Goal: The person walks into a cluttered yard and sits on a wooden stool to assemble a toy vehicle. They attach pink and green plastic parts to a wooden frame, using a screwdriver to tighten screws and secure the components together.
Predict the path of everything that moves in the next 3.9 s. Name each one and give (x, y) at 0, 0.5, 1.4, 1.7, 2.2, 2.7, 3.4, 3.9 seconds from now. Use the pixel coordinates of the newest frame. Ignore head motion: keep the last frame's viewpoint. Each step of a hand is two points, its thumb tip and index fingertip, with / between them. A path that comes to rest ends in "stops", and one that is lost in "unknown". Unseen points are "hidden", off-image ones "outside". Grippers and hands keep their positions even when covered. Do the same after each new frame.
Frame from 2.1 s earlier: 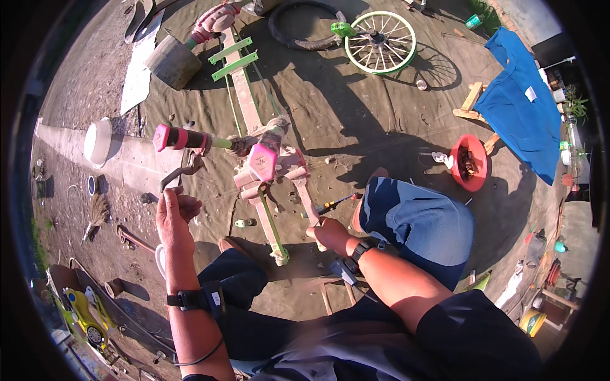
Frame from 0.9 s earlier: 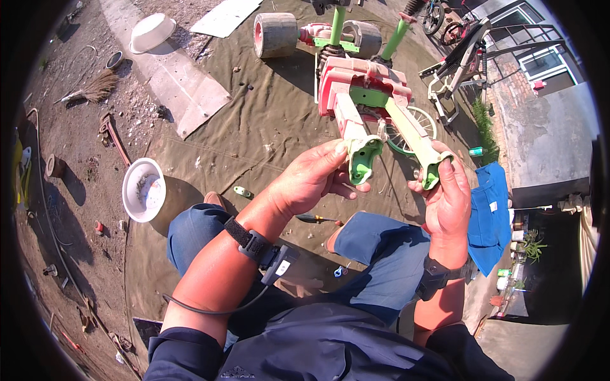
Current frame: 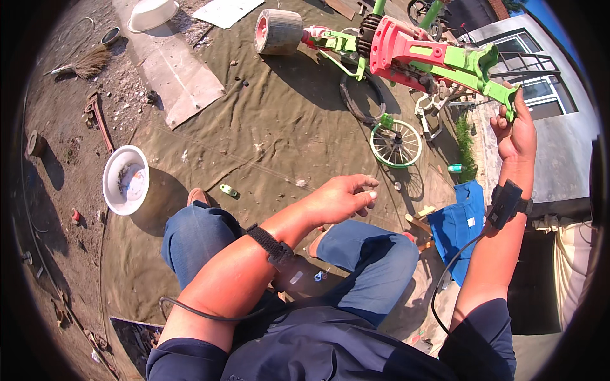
pink and green toy vehicle frame: (379, 48) (380, 40) (377, 50) (369, 66) (355, 97) (337, 116) (330, 130) (338, 122)
left hand: (375, 195)/(377, 185) (371, 196)/(373, 185) (369, 185)/(367, 179) (367, 174)/(369, 177) (349, 176)/(355, 192) (316, 209)/(309, 217) (304, 217)/(297, 226) (334, 206)/(332, 216)
right hand: (519, 88)/(504, 83) (515, 72)/(499, 68) (508, 94)/(493, 90) (488, 136)/(474, 128) (409, 200)/(404, 184) (356, 228)/(350, 214) (336, 235)/(331, 230) (349, 223)/(356, 221)

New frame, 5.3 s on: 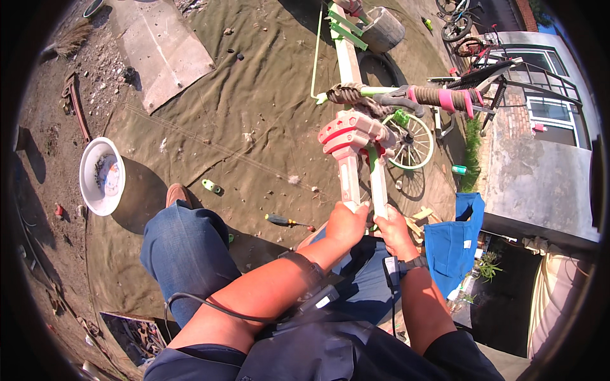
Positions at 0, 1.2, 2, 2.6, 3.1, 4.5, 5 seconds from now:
pink and green toy vehicle frame: (353, 95) (308, 110) (286, 121) (335, 128) (338, 141) (336, 116) (340, 114)
left hand: (365, 204)/(349, 212) (261, 207)/(258, 209) (284, 185)/(261, 153) (314, 168)/(321, 147) (312, 164)/(321, 144) (308, 173)/(319, 148) (313, 179)/(319, 156)
right hand: (374, 217)/(372, 211) (291, 223)/(295, 217) (273, 219)/(277, 217) (341, 174)/(359, 142) (350, 173)/(348, 174) (294, 207)/(291, 214) (290, 211)/(287, 218)

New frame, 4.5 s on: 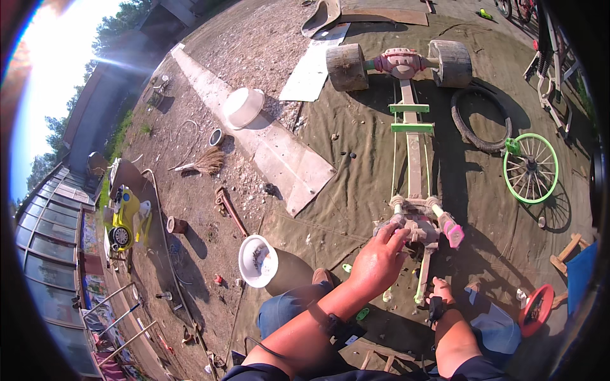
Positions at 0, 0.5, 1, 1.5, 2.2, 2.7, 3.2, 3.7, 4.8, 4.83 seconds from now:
pink and green toy vehicle frame: (416, 195) (419, 193) (423, 186) (422, 188) (411, 197) (386, 224) (365, 228) (397, 202) (406, 196) (405, 196)
screwdriver with dark green and yellow handle: hidden hidden hidden hidden (511, 238) (418, 326) (259, 319) (250, 265) stops
left hand: (402, 253)/(406, 229) (405, 257)/(408, 236) (406, 252)/(408, 232) (405, 253)/(408, 232) (405, 250)/(401, 218) (421, 299)/(415, 252) (389, 279)/(381, 251) (356, 244)/(364, 244) stops
right hand: (437, 279)/(435, 286) (433, 283)/(430, 290) (432, 278)/(430, 285) (437, 277)/(434, 283) (508, 234)/(506, 229) (500, 257)/(485, 240) (379, 285)/(377, 274) (400, 237)/(415, 211) (405, 228)/(411, 215) (406, 228)/(411, 216)

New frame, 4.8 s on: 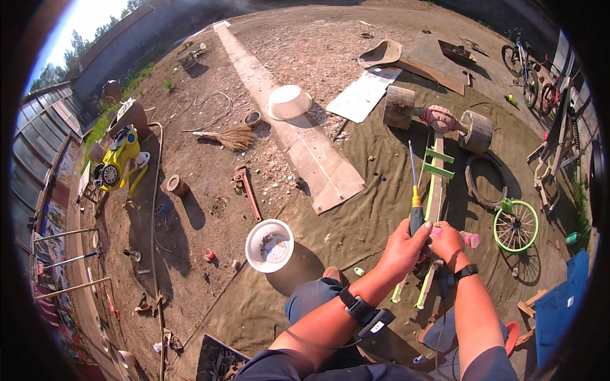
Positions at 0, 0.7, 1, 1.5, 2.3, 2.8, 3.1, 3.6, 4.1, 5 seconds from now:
pink and green toy vehicle frame: (435, 211) (437, 225) (439, 231) (439, 243) (445, 267) (457, 273) (456, 271) (461, 271) (464, 273) (467, 274)
screwdriver with dark green and yellow handle: (416, 199) (416, 200) (419, 201) (423, 204) (426, 236) (446, 254) (443, 265) (442, 267) (431, 264) (441, 269)
left hand: (429, 223)/(427, 229) (428, 223)/(424, 230) (429, 226)/(424, 232) (431, 229)/(425, 233) (418, 245)/(415, 231) (439, 256)/(444, 245) (437, 266)/(442, 258) (435, 267)/(441, 260) (423, 263)/(427, 254) (435, 271)/(435, 264)
right hand: (433, 234)/(436, 227) (441, 251)/(444, 238) (444, 259)/(448, 245) (442, 280)/(446, 270) (439, 307)/(451, 293) (472, 297)/(477, 286) (452, 323)/(458, 303) (454, 324)/(457, 314) (456, 324)/(458, 317) (461, 321)/(461, 316)

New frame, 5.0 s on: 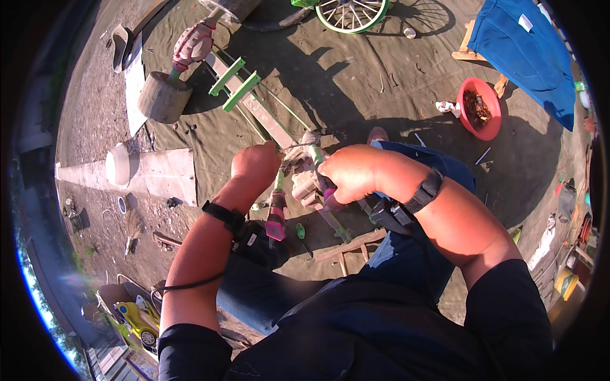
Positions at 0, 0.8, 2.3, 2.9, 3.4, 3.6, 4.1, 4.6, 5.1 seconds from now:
left hand: (274, 163)/(271, 153) (271, 154)/(263, 142) stops

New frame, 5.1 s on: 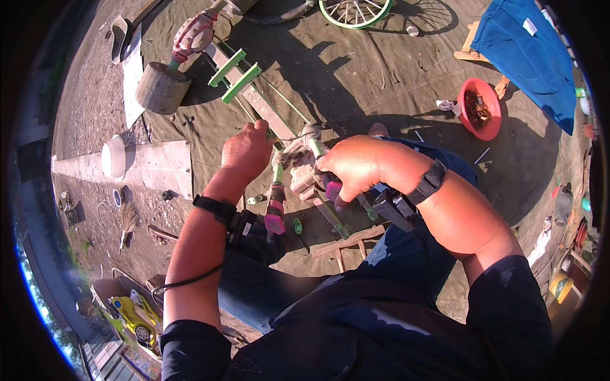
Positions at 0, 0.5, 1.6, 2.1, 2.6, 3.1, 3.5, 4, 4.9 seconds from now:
screwdriver with dark green and yellow handle: (275, 140) (275, 142) (279, 156) (283, 157) stops
left hand: (269, 143)/(262, 130) (267, 145)/(260, 132) (275, 155)/(262, 153) (279, 163)/(271, 159) (279, 166)/(273, 159) (271, 167)/(279, 160) (277, 168)/(285, 163) (277, 166)/(275, 153) (280, 161)/(274, 145)

